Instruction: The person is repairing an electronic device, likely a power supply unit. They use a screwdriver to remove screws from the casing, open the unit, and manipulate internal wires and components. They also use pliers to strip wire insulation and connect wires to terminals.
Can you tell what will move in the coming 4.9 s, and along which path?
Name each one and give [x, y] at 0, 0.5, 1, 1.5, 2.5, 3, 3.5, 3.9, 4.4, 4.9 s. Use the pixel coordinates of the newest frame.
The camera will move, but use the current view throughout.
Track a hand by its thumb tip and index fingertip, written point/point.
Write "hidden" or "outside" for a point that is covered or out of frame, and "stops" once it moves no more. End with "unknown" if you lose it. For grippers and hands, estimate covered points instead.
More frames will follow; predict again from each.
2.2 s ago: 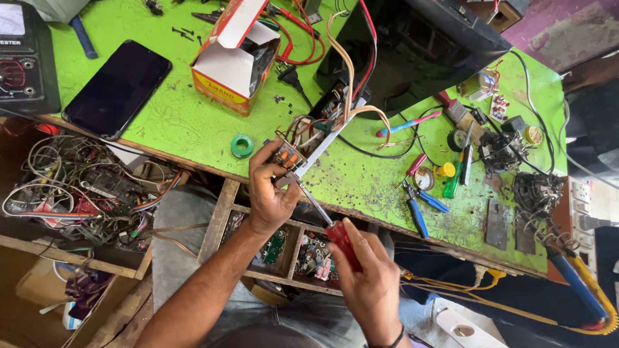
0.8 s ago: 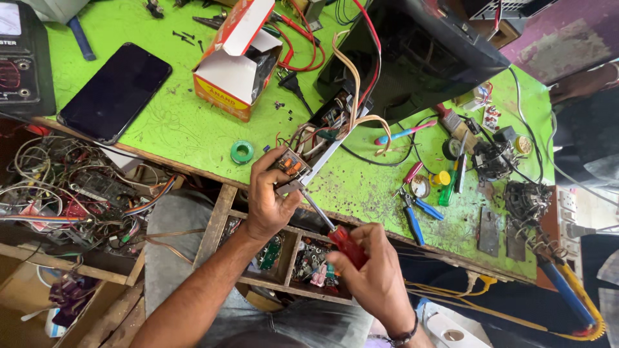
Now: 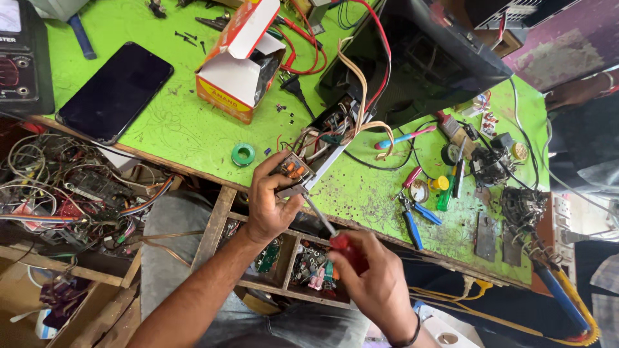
red-handled screwdriver: [337, 238] [331, 228] [340, 232] [320, 239] [438, 143] stops
open metal electronics chassis with wires: [322, 143] [323, 140] [321, 139] [321, 142] [368, 141] [343, 156] [323, 162] [321, 159] stops
left hand: [307, 195]/[287, 172] [307, 189]/[289, 171] [307, 183]/[289, 170] [297, 176]/[287, 164] [327, 186]/[317, 190] [320, 212]/[314, 211] [304, 203]/[306, 194] [293, 222]/[275, 209] [285, 213]/[282, 206] [281, 210]/[268, 214]
right hand: [335, 256]/[348, 238] [342, 238]/[336, 243] [340, 248]/[351, 230] [341, 235]/[319, 249] [432, 263]/[395, 208] [280, 261]/[279, 243] [320, 236]/[327, 211] [319, 223]/[320, 208] [302, 221]/[301, 201] [292, 220]/[292, 200]

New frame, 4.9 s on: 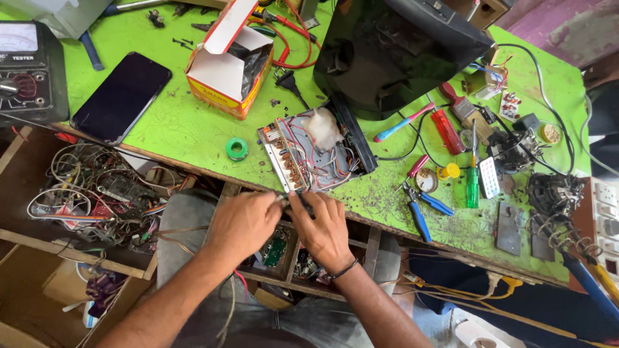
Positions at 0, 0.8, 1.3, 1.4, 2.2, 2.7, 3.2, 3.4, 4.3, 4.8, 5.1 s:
left hand: [281, 203]/[270, 208] [287, 200]/[284, 193] [287, 206]/[280, 202] [288, 206]/[278, 204] [288, 200]/[273, 198] [279, 199]/[276, 199] [292, 205]/[284, 202] [293, 204]/[279, 199] [290, 232]/[297, 243] [279, 210]/[257, 185] [298, 206]/[279, 180]
right hand: [294, 214]/[292, 193] [295, 214]/[305, 195] [293, 221]/[301, 206] [293, 222]/[302, 207] [292, 221]/[297, 202] [293, 222]/[296, 202] [296, 220]/[306, 204] [297, 221]/[304, 205] [304, 220]/[299, 201] [308, 211]/[318, 190] [351, 164]/[370, 147]

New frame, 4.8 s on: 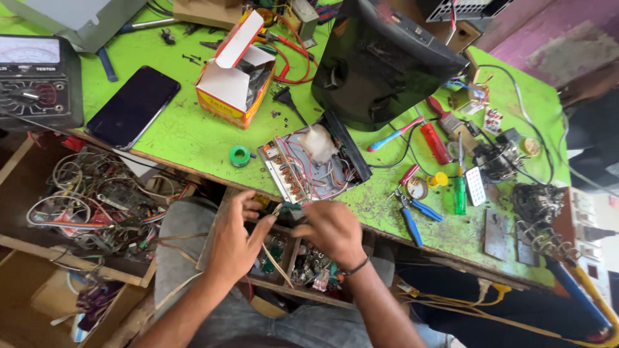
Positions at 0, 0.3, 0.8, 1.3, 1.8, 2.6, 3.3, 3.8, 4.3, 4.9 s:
open metal electronics chassis with wires: [314, 161] [311, 162] [347, 192] [353, 183] stops
blue-handled wire stripper pliers: [413, 213] [413, 213] [413, 213] [413, 213] [413, 213] [413, 213] [413, 213] [425, 212] [397, 251] [324, 274]
left hand: [278, 215]/[258, 191] [296, 211]/[278, 187] [307, 213]/[303, 190] [221, 230]/[210, 221] [243, 242]/[244, 217] [306, 276]/[306, 253] [276, 232]/[278, 235] [313, 289]/[318, 272] [311, 245]/[314, 236] [309, 259]/[308, 250]
right hand: [306, 216]/[315, 196] [347, 172]/[364, 157] [351, 233]/[396, 210] [369, 228]/[401, 213] [282, 256]/[277, 249] [321, 267]/[324, 259] [287, 277]/[293, 268] [415, 223]/[442, 202] [401, 260]/[398, 237] [312, 281]/[319, 242]

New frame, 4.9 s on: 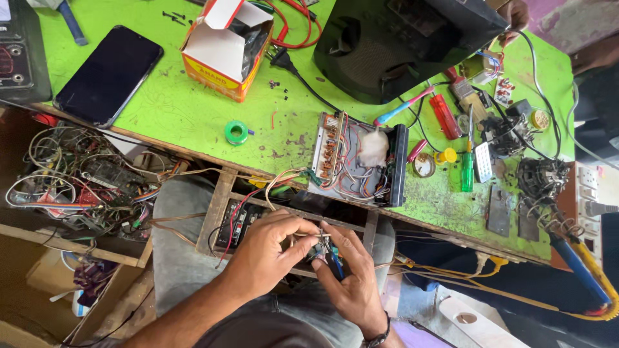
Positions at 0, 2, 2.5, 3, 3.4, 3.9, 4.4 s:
blue-handled wire stripper pliers: [329, 256] [430, 187] [437, 190] [441, 191] stops
right hand: [316, 263]/[324, 223] [419, 184]/[442, 175] [435, 182]/[448, 179] [438, 181]/[448, 179] [453, 160]/[532, 163] outside outside

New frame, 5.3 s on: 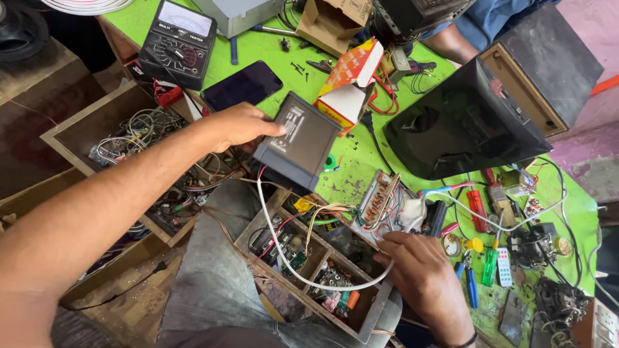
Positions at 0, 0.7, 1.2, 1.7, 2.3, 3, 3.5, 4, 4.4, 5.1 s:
blue-handled wire stripper pliers: [467, 277] [467, 277] [467, 277] [467, 277] [467, 277] [467, 277] [467, 277] [467, 277] [464, 276] [343, 312]
dark grey power supply with white cable: [298, 140] [311, 138] stops
left hand: [289, 132]/[283, 139] [254, 168]/[239, 174] [253, 223]/[253, 213] [267, 235]/[280, 214] [270, 231]/[272, 223] [292, 240]/[293, 218] [304, 240]/[306, 232] [313, 256]/[316, 248] [314, 275]/[322, 259] [333, 280]/[333, 273]
right hand: [379, 261]/[382, 245] [362, 292]/[352, 264] [287, 258]/[276, 235] [292, 247]/[283, 233] [289, 246]/[278, 230] [313, 240]/[310, 237] [312, 234]/[315, 218] [326, 241]/[323, 243] [450, 272]/[487, 283] [331, 312]/[344, 289]

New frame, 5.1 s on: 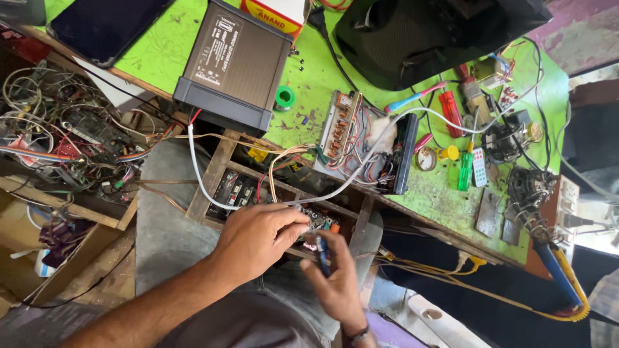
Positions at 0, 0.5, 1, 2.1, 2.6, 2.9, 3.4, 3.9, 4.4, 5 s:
blue-handled wire stripper pliers: [323, 253] [317, 251] [321, 243] [303, 250] [301, 246] [298, 250] [313, 242] [305, 245] [310, 238] [310, 239]
left hand: [304, 230]/[303, 222] [304, 235]/[306, 225] [301, 231]/[307, 217] [293, 243]/[293, 226] [292, 235]/[286, 228] [293, 230]/[292, 224] [297, 227]/[296, 218] [297, 230]/[295, 223] [305, 247]/[295, 224] [304, 218]/[301, 215]
right hand: [311, 257]/[321, 230] [301, 252]/[307, 233] [306, 252]/[308, 234] [294, 261]/[295, 248] [288, 257]/[291, 232] [292, 256]/[295, 228] [295, 251]/[302, 217] [294, 255]/[294, 237] [297, 255]/[293, 233] [296, 248]/[300, 220]

